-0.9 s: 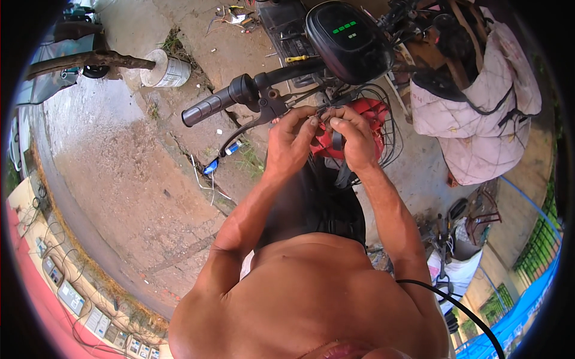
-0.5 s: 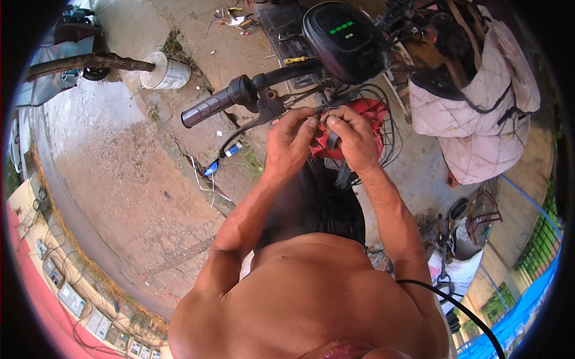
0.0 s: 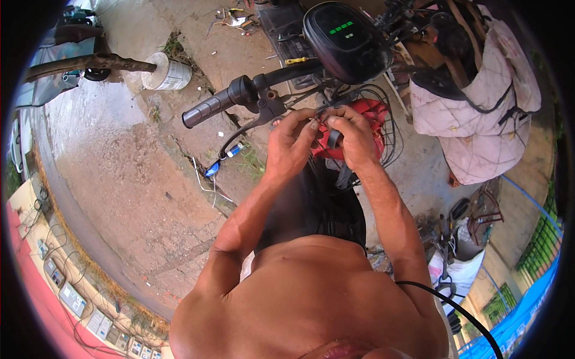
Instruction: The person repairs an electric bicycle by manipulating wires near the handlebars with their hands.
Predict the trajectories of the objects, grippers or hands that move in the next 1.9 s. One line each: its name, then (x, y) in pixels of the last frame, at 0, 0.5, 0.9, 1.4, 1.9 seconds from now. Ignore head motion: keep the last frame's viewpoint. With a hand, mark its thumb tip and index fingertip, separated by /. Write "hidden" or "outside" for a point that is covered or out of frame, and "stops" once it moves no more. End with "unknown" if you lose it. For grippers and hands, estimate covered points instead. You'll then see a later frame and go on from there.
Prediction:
thin e-bike wire bundle: (322, 112) (321, 107) (320, 112) (324, 104) (321, 99)
right hand: (330, 116)/(325, 116) (328, 115)/(325, 117) (322, 120)/(321, 119) (323, 112)/(320, 108) (317, 104)/(315, 105)

